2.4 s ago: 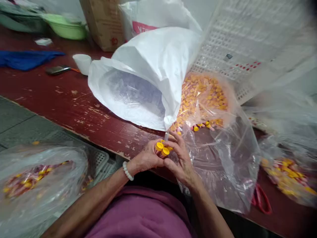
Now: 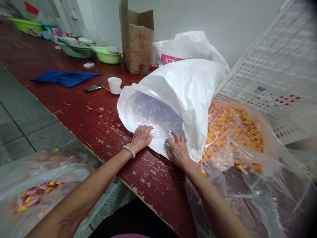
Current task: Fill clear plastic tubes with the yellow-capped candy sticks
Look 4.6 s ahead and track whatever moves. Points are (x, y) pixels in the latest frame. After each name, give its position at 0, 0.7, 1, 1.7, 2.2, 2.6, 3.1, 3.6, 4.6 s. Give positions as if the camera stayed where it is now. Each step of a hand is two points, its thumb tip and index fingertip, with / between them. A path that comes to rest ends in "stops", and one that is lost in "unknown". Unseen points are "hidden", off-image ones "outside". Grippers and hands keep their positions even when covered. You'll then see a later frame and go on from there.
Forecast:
bunch of clear plastic tubes: (156, 133) (151, 132) (154, 132) (155, 137) (146, 136) (148, 142) (156, 156) (161, 163) (174, 183)
left hand: (151, 136)/(153, 129) (150, 138)/(149, 126) (149, 127)/(157, 127) (153, 147)/(161, 132) (155, 143)/(153, 134) (156, 152)/(155, 141) (165, 168)/(166, 151) (174, 175)/(170, 164) (184, 198)/(185, 188)
right hand: (169, 146)/(166, 142) (159, 132)/(156, 131) (152, 139)/(155, 133) (152, 137)/(156, 133) (165, 146)/(165, 139) (162, 152)/(163, 145) (164, 165)/(163, 153) (224, 166)/(225, 165) (201, 205)/(187, 188)

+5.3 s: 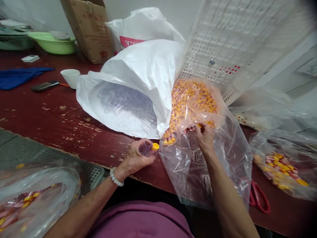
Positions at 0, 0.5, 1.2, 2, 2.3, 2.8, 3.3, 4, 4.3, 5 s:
bunch of clear plastic tubes: (147, 149) (155, 157) (148, 151) (160, 158) (160, 159) (146, 153) (147, 151) (153, 153) (156, 157) (156, 154)
yellow-capped candy stick: (155, 147) (163, 155) (155, 148) (168, 158) (167, 158) (153, 151) (154, 150) (160, 151) (163, 155) hidden
yellow-capped candy stick: hidden (161, 158) (152, 149) (166, 161) (165, 161) (150, 152) (150, 151) (157, 154) (161, 158) hidden
yellow-capped candy stick: hidden hidden hidden (169, 146) (161, 154) (146, 147) (147, 146) (153, 148) (157, 151) hidden
yellow-capped candy stick: hidden hidden hidden hidden hidden hidden hidden (191, 138) (178, 152) (152, 150)
left hand: (154, 157)/(153, 150) (162, 166)/(161, 158) (154, 158)/(153, 152) (163, 165)/(165, 159) (162, 166)/(163, 161) (152, 160)/(151, 154) (154, 160)/(153, 152) (156, 161)/(156, 154) (157, 163)/(160, 157) (162, 165)/(162, 160)
right hand: (195, 126)/(196, 125) (174, 160)/(172, 150) (184, 127)/(185, 126) (171, 149)/(172, 145) (173, 156)/(168, 149) (186, 137)/(185, 134) (160, 139)/(162, 133) (187, 141)/(186, 140) (173, 153)/(171, 148) (151, 175)/(156, 147)

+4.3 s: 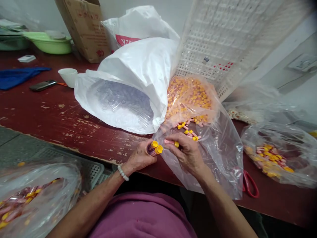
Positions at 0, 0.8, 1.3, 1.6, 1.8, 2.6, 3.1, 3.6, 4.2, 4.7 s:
bunch of clear plastic tubes: (154, 149) (154, 146) (146, 153) (101, 163) (14, 209) hidden hidden hidden hidden hidden
bunch of clear plastic tubes: hidden hidden hidden hidden hidden hidden hidden (146, 118) (139, 118) (132, 120)
yellow-capped candy stick: (173, 143) (150, 143) hidden hidden hidden hidden hidden hidden hidden hidden
left hand: (154, 155)/(157, 150) (159, 157)/(159, 152) (154, 162)/(155, 155) (109, 165)/(111, 161) (34, 187)/(33, 192) (76, 160)/(73, 154) (132, 113)/(137, 114) (140, 118)/(149, 115) (137, 122)/(141, 118) (132, 126)/(136, 118)
right hand: (168, 144)/(167, 140) (148, 164)/(153, 139) (142, 163)/(144, 145) unknown

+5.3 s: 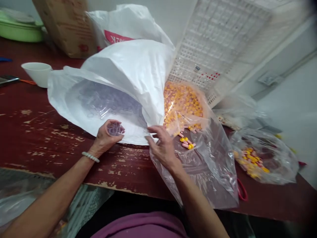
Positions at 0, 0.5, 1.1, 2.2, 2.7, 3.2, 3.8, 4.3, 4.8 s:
bunch of clear plastic tubes: (115, 129) (145, 150) (161, 160) (159, 159) (159, 162) (155, 152) (163, 162) (166, 165) (157, 160)
yellow-capped candy stick: hidden (185, 143) (165, 158) (166, 155) (166, 157) (161, 148) (169, 158) (165, 156) (162, 155)
yellow-capped candy stick: hidden hidden hidden (186, 151) (165, 163) (160, 153) (167, 165) (170, 170) (161, 161)
yellow-capped candy stick: hidden hidden hidden hidden hidden (181, 136) (173, 150) (167, 158) (155, 155)
left hand: (126, 135)/(121, 124) (153, 158)/(152, 144) (162, 170)/(165, 158) (162, 167)/(163, 154) (164, 172)/(164, 158) (159, 163)/(159, 152) (164, 170)/(167, 158) (167, 175)/(171, 157) (159, 170)/(160, 152)
right hand: (150, 137)/(149, 130) (184, 145)/(182, 144) (180, 161)/(175, 152) (189, 151)/(186, 148) (182, 162)/(177, 156) (182, 146)/(178, 140) (178, 150)/(178, 144) (171, 160)/(170, 159) (180, 143)/(175, 140)

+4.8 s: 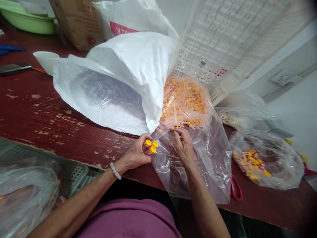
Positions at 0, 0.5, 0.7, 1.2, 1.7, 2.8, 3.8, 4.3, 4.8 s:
bunch of clear plastic tubes: (150, 148) (152, 149) (153, 150) (149, 150) (134, 158) hidden hidden hidden hidden
bunch of clear plastic tubes: hidden hidden hidden hidden hidden hidden hidden (132, 117) (120, 117)
yellow-capped candy stick: (174, 129) (169, 136) (152, 146) (147, 147) hidden hidden hidden hidden hidden
left hand: (151, 157)/(153, 142) (154, 159)/(156, 141) (155, 158)/(157, 141) (154, 161)/(154, 143) (140, 166)/(141, 160) outside (121, 108)/(127, 108) (126, 117)/(132, 116) (126, 120)/(128, 111)
right hand: (174, 134)/(170, 131) (170, 138)/(170, 134) (158, 151)/(158, 146) (149, 162)/(151, 144) (125, 171)/(127, 148) (142, 118)/(144, 108) (148, 130)/(139, 119) (138, 123)/(137, 119) (124, 118)/(121, 114)

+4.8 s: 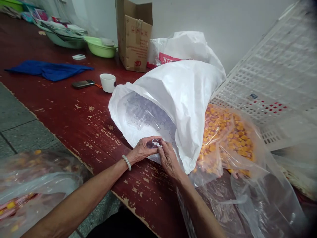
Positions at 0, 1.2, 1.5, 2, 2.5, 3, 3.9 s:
bunch of clear plastic tubes: (154, 144) (159, 152) (163, 160) (172, 180) (184, 204) (178, 194) (187, 200)
yellow-capped candy stick: hidden hidden hidden (217, 171) (200, 204) (183, 187) (194, 197)
yellow-capped candy stick: hidden hidden hidden hidden hidden (218, 179) (192, 200)
left hand: (161, 150)/(162, 139) (165, 164)/(166, 148) (172, 168)/(169, 154) (179, 194)/(181, 175) (195, 225)/(196, 207) (185, 208)/(186, 197) (191, 218)/(195, 203)
right hand: (159, 148)/(156, 141) (162, 156)/(163, 149) (186, 173)/(184, 167) (218, 172)/(216, 167) (203, 215)/(199, 204) (217, 184)/(211, 177) (214, 228)/(220, 204)

